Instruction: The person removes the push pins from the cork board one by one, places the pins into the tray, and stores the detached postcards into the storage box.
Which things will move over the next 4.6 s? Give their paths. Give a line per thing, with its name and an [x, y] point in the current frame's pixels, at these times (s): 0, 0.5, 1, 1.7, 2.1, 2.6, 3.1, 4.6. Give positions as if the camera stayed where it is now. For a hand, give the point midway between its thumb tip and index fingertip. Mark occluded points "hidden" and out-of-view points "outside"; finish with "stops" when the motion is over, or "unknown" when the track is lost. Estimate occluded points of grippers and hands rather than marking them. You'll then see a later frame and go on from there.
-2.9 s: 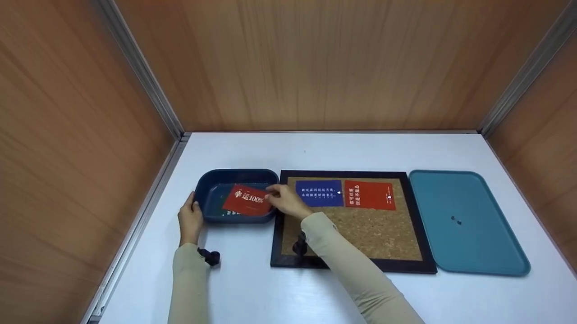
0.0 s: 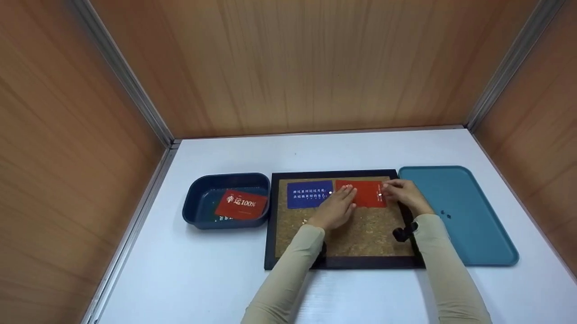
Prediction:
right hand: [379, 185] [380, 190] [379, 192] stops

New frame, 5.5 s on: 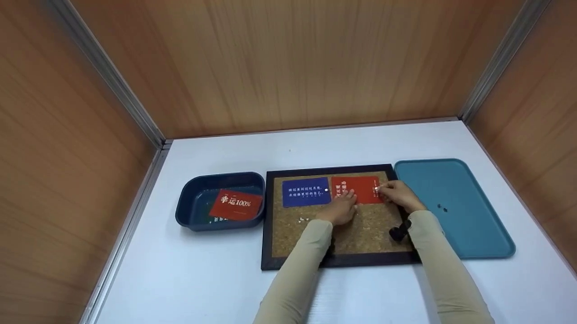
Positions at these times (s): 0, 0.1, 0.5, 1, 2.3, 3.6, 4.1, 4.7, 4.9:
silver push pin: [376, 189] [376, 189] [381, 190] [394, 188] [440, 198] [446, 206] stops
right hand: [374, 192] [375, 192] [379, 192] [392, 189] [438, 202] [444, 209] [444, 208] [446, 200] [442, 196]

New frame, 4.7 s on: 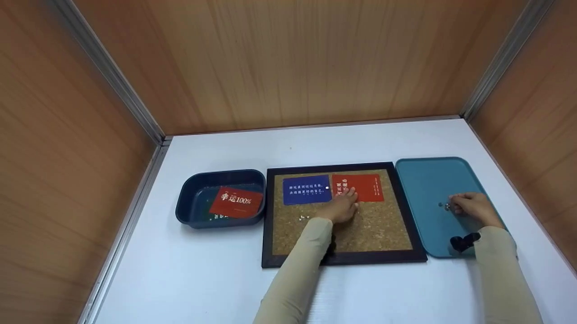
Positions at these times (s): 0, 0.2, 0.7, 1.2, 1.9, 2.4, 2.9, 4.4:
right hand: [447, 199] [443, 195] [428, 182] [414, 178] [393, 176] [385, 177] [382, 178] [378, 180]

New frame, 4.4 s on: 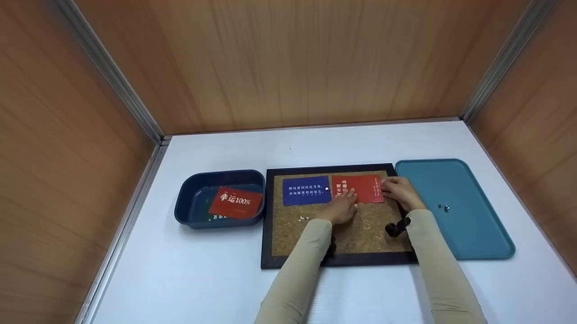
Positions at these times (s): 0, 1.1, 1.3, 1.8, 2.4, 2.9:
right hand: [377, 181] [372, 191] stops

